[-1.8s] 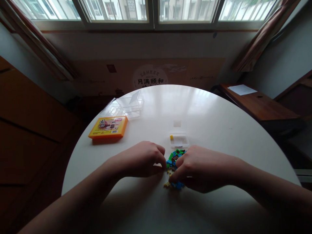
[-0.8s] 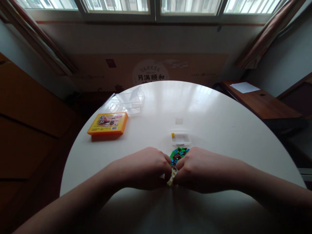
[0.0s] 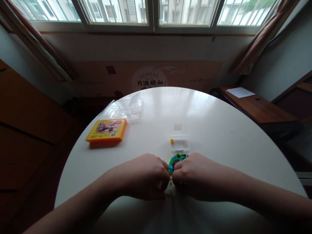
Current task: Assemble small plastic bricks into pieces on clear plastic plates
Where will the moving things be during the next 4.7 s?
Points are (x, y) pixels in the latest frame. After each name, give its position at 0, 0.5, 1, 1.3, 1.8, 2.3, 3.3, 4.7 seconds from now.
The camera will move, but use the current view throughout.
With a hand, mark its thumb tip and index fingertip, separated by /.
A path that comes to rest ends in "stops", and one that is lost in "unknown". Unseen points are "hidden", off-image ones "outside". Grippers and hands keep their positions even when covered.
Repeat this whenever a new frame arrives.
left hand: (160, 192)/(157, 192) (162, 183)/(160, 182) (162, 145)/(168, 141) (163, 143)/(168, 141) (164, 144)/(170, 141) (164, 144)/(171, 142) (163, 144)/(170, 142) (163, 143)/(169, 140)
right hand: (182, 185)/(183, 188) (181, 185)/(183, 187) (180, 142)/(178, 144) (177, 143)/(175, 145) (176, 142)/(174, 145) (175, 142)/(174, 144) (175, 141)/(174, 143) (181, 143)/(175, 146)

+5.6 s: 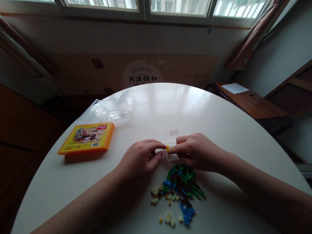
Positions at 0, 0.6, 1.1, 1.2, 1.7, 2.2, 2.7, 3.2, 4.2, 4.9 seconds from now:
left hand: (160, 153)/(168, 150) (156, 153)/(162, 151) (158, 169)/(160, 171) (156, 169)/(160, 171) (162, 204)/(164, 214) (163, 199)/(164, 213) (158, 173)/(160, 176) (154, 172)/(158, 173) (159, 194)/(170, 194) (151, 207)/(155, 214)
right hand: (181, 155)/(174, 159) (193, 135)/(183, 134) (200, 118)/(194, 114) (199, 118)/(194, 114) (200, 118)/(194, 116) (200, 119)/(194, 117) (201, 119)/(195, 117) (202, 147)/(193, 150) (194, 196)/(184, 203) (186, 211)/(183, 217)

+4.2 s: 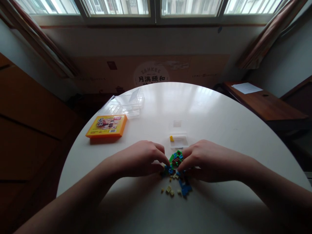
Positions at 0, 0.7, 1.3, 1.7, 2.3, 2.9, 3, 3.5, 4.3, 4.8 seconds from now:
left hand: (162, 170)/(170, 170) (155, 176)/(157, 181) (158, 187)/(162, 192) (158, 187)/(160, 192) (163, 185)/(159, 194) (160, 180)/(157, 191) (161, 177)/(161, 184) (147, 154)/(149, 157) (160, 144)/(168, 143) (164, 145)/(174, 143)
right hand: (190, 173)/(181, 178) (182, 181)/(180, 187) (179, 183)/(179, 186) (178, 181)/(177, 187) (182, 187)/(190, 191) (183, 185)/(187, 191) (182, 176)/(179, 180) (186, 139)/(182, 140) (186, 137)/(180, 137) (180, 139)/(179, 141)

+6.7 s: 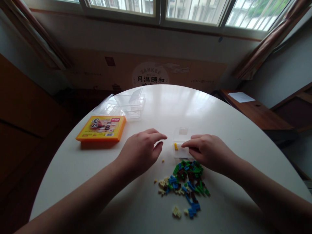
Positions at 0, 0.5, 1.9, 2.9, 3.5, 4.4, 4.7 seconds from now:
tiny yellow brick: (163, 161) (163, 161) hidden hidden (177, 156) stops
left hand: (161, 144)/(167, 140) (164, 151)/(173, 148) (168, 158)/(180, 156) (161, 160)/(164, 164) (179, 157)/(177, 157) (182, 158)/(179, 158) (179, 159)/(181, 157)
right hand: (190, 148)/(181, 149) (190, 148)/(181, 148) (185, 148)/(178, 148) (194, 146)/(185, 143) (185, 160)/(181, 159) stops

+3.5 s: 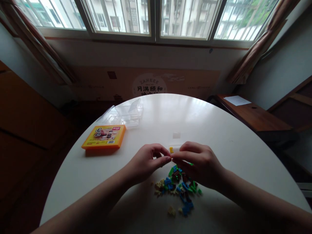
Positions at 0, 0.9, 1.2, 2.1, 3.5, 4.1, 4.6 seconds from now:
tiny yellow brick: (172, 159) (173, 159) (174, 158) (177, 150) (178, 152) (177, 151) (175, 151)
right hand: (177, 161)/(173, 161) (177, 161)/(174, 162) (178, 160)/(176, 161) (181, 150)/(179, 151) (187, 153)/(179, 155) (186, 152)/(178, 154) (184, 152)/(177, 153)

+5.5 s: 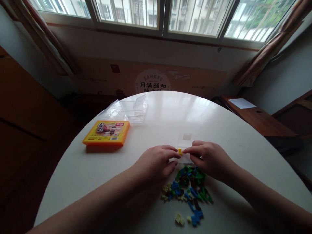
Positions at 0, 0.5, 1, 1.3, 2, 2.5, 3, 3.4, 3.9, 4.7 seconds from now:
tiny yellow brick: hidden hidden (159, 187) (159, 187) (158, 166) (179, 157) (184, 164) (185, 160) (186, 151) (185, 153)
left hand: (175, 163)/(183, 160) (175, 164)/(183, 160) (171, 161)/(178, 156) (157, 173)/(161, 176) (160, 172)/(163, 178) (185, 164)/(179, 158) (189, 169)/(182, 156) (187, 157)/(183, 155) (179, 161)/(183, 159) (177, 163)/(183, 159)
right hand: (193, 155)/(181, 154) (191, 155)/(182, 155) (194, 153)/(184, 152) (199, 153)/(189, 151) (204, 159)/(193, 158) (196, 166)/(189, 164) (191, 168)/(185, 168) (191, 164)/(185, 164) (189, 152)/(186, 154) (191, 155)/(186, 157)

